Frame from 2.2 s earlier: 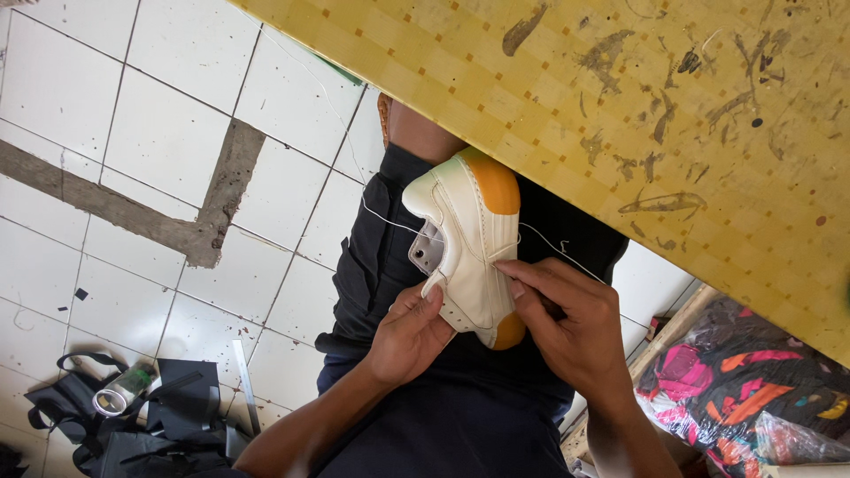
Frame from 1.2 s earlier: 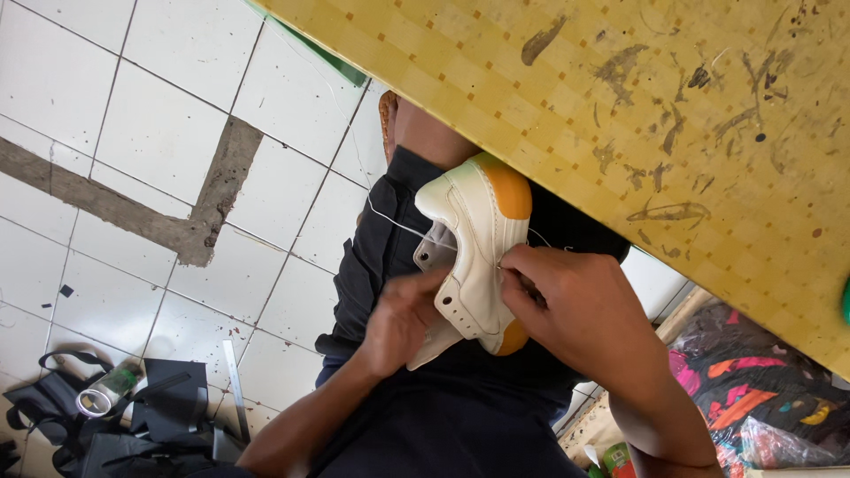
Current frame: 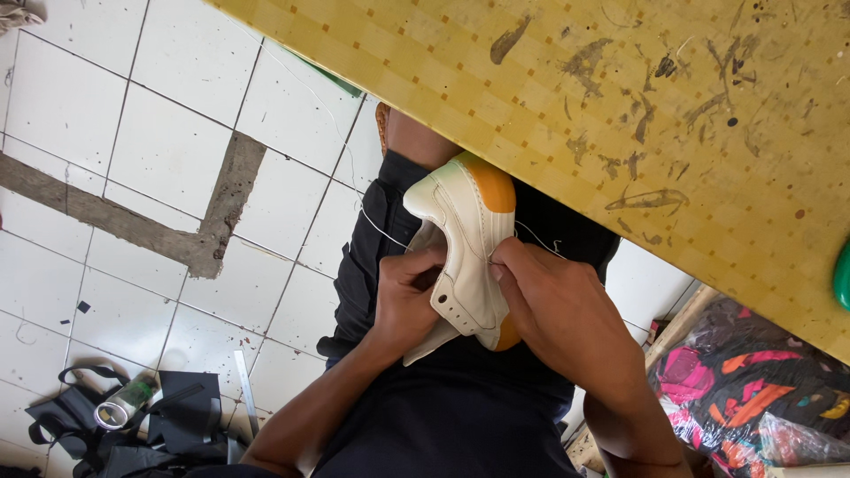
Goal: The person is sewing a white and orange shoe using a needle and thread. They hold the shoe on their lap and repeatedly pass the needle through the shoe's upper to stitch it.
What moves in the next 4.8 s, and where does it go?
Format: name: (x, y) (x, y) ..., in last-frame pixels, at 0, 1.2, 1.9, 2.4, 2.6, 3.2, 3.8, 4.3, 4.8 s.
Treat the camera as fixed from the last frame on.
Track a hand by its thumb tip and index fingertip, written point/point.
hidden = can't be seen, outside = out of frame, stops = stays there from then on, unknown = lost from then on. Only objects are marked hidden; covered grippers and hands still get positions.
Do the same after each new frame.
white thread: (534, 236) (538, 229) (531, 223) (562, 274) (569, 266) (573, 244) (595, 272) (598, 271) (591, 271)
left hand: (471, 282)/(471, 272) (480, 291)/(462, 295) (477, 286)/(465, 293) (473, 287)/(462, 296) (471, 290)/(459, 295) (468, 291)/(459, 289) (380, 247)/(377, 260) (467, 294)/(468, 272) (463, 295)/(459, 271)
right hand: (500, 279)/(514, 285) (533, 323)/(554, 237) (510, 255)/(501, 255) (676, 298)/(654, 307) (631, 285)/(634, 265) (503, 287)/(522, 247) (485, 306)/(534, 336) (495, 302)/(535, 335) (494, 299)/(535, 333)

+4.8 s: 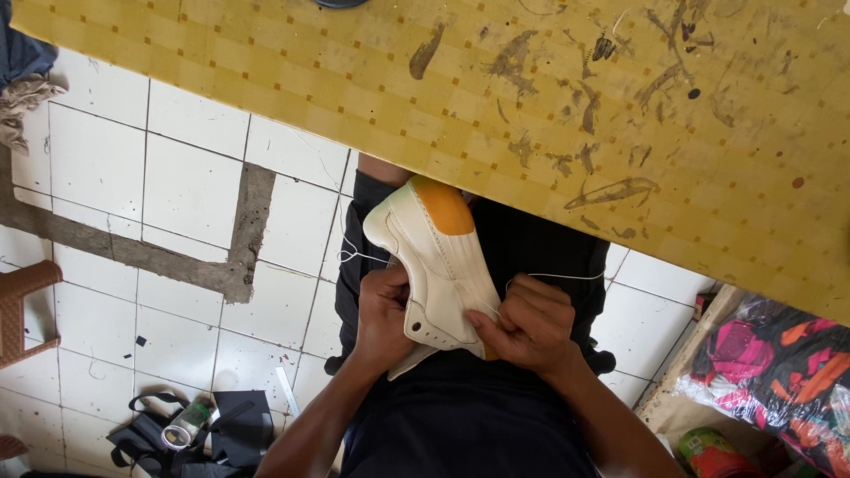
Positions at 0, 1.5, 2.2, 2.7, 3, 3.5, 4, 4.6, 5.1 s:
white thread: (558, 276) (506, 224) stops
left hand: (445, 308)/(441, 284) (418, 301)/(456, 286) (421, 304)/(457, 287) (422, 306)/(457, 288) (422, 306)/(460, 292) (444, 341)/(463, 308) (440, 338)/(457, 306) (440, 341)/(456, 308) (454, 343)/(463, 318)
right hand: (468, 314)/(518, 344) (480, 307)/(499, 280) (486, 304)/(473, 285) (486, 303)/(471, 282) (482, 301)/(470, 286) (485, 297)/(472, 287) (484, 294)/(468, 286) (485, 294)/(469, 285) (475, 292)/(479, 292)

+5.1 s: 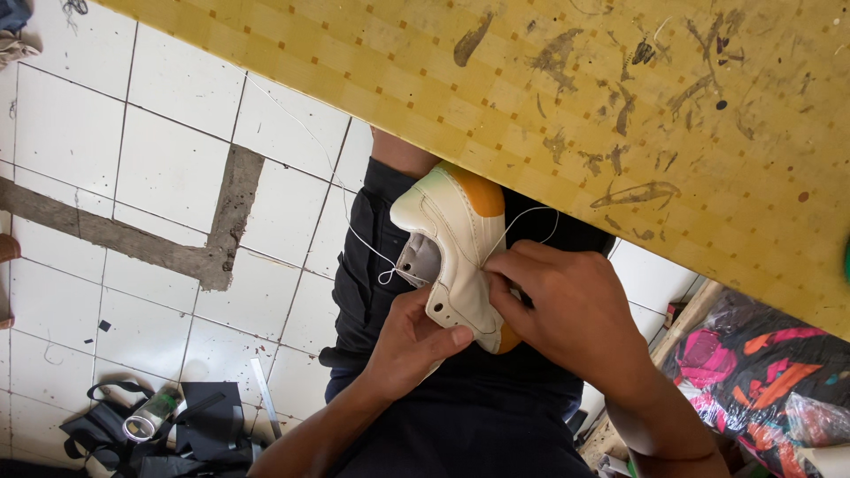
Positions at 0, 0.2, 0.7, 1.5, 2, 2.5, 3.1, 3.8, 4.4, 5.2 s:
white thread: (534, 208) (534, 208) (534, 210) (536, 209) (544, 209) (533, 206) (534, 204) (554, 276) (587, 275) (577, 277)
left hand: (471, 335)/(477, 312) (465, 308)/(483, 300) (397, 282)/(400, 286) (479, 294)/(466, 288) (467, 291)/(462, 293) (434, 263)/(421, 288) (421, 264)/(391, 319) (455, 299)/(441, 294) (391, 261)/(368, 289) (484, 301)/(478, 283)
right hand: (493, 286)/(497, 286) (488, 281)/(501, 288) (498, 284)/(509, 289) (502, 280)/(486, 279) (548, 326)/(542, 328) (549, 329)/(523, 265) (507, 260)/(494, 262) (616, 295)/(624, 262) (488, 321)/(541, 336) (490, 313)/(497, 295)

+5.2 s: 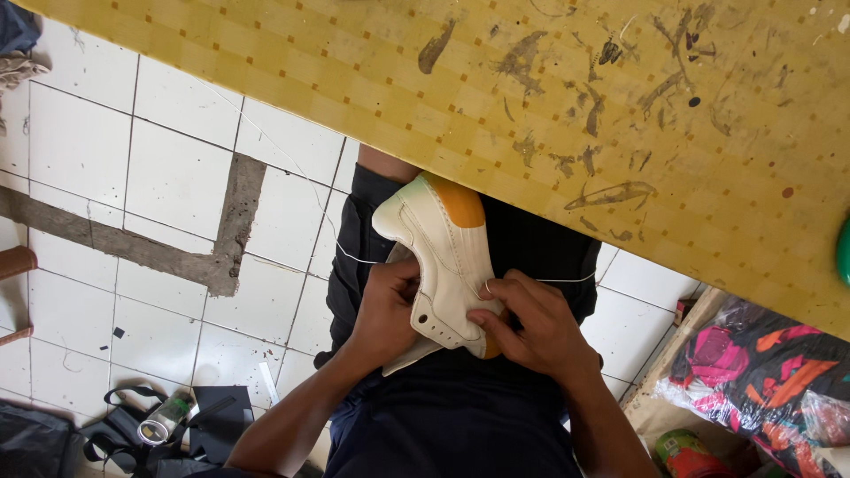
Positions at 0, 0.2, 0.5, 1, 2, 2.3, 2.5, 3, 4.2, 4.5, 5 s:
white thread: (555, 280) (555, 281) (554, 282) (532, 272) (526, 259) (518, 224) (518, 224) (518, 224) (518, 224) (513, 221) (509, 221)
sewing needle tool: hidden hidden hidden hidden hidden (483, 294) (478, 289) (480, 285) (479, 278) stops
left hand: (465, 306)/(460, 287) (457, 304)/(455, 287) (444, 301)/(446, 288) (406, 305)/(450, 313) (437, 337)/(466, 322) (427, 315)/(465, 339) (423, 313)/(463, 330) (425, 312)/(468, 316) (438, 342)/(461, 349) (404, 283)/(419, 265) (400, 308)/(400, 315)
right hand: (473, 317)/(480, 299) (471, 320)/(479, 301) (470, 322)/(476, 300) (524, 304)/(528, 298) (535, 279)/(550, 266) (504, 323)/(485, 293) (496, 311)/(479, 289) (500, 304)/(480, 284) (480, 287)/(496, 297) (483, 289)/(494, 297) (484, 287)/(507, 298)

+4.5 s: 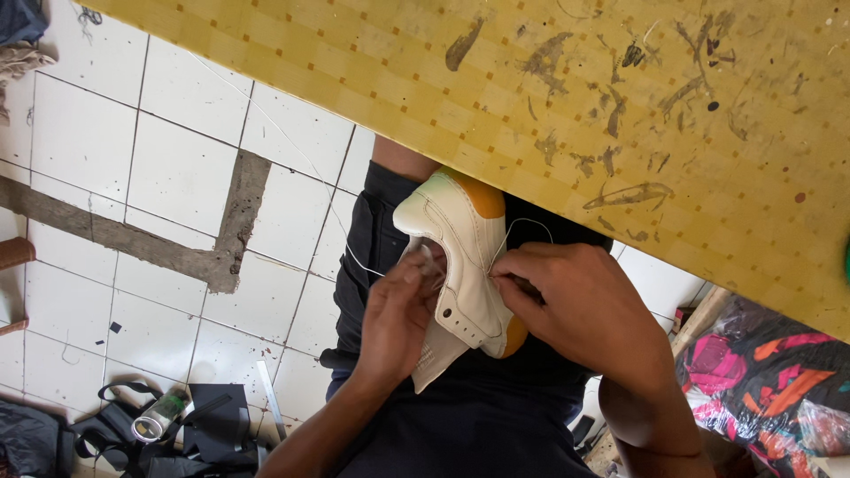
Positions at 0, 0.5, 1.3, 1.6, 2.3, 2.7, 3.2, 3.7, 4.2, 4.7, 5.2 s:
white and orange shoe: (464, 262) (467, 262) (462, 262) (470, 266) (467, 268) (466, 265) (485, 273) (468, 265) (464, 264) (464, 266) (456, 264)
white thread: (527, 220) (528, 220) (529, 220) (531, 223) (532, 228) (535, 223) (534, 284) (540, 280) (548, 300) (557, 275) (528, 313)
sewing needle tool: (493, 275) (491, 276) (488, 275) (554, 304) hidden hidden hidden hidden hidden hidden hidden
left hand: (418, 279)/(434, 262) (418, 303)/(418, 310) (474, 297)/(460, 300) (464, 292)/(461, 297) (455, 293)/(434, 311) (455, 280)/(441, 330) (444, 294)/(429, 344) (441, 298)/(450, 325) (398, 260)/(420, 281) (449, 302)/(438, 305) (325, 238)/(318, 295)
right hand: (499, 287)/(509, 295) (499, 285)/(522, 297) (500, 287)/(491, 286) (587, 308)/(574, 318) (538, 331)/(519, 273) (516, 272)/(497, 267) (575, 326)/(550, 323) (517, 318)/(522, 296) (543, 365)/(558, 378) (576, 303)/(589, 265) (488, 323)/(546, 339)

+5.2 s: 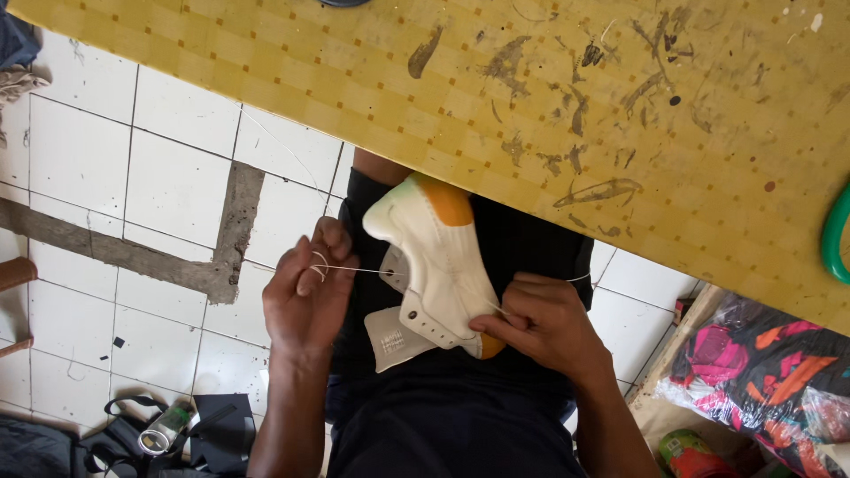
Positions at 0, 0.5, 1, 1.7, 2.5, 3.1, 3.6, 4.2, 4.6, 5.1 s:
white thread: (507, 312) (553, 282) (553, 285) (529, 265) (541, 244) stops
left hand: (306, 246)/(301, 303) (456, 303)/(456, 282) (455, 306)/(452, 286) (412, 307)/(443, 274) (434, 313)/(455, 313) (406, 325)/(460, 305) (410, 324)/(462, 308) (414, 329)/(465, 300) (405, 324)/(465, 303) (415, 329)/(470, 311)
right hand: (470, 324)/(527, 338) (476, 329)/(480, 289) (479, 329)/(480, 307) (555, 272)/(577, 277) (474, 301)/(488, 268) (505, 320)/(488, 289) (503, 309)/(485, 286) (507, 307)/(482, 291) (505, 299)/(477, 288) (486, 294)/(491, 301)

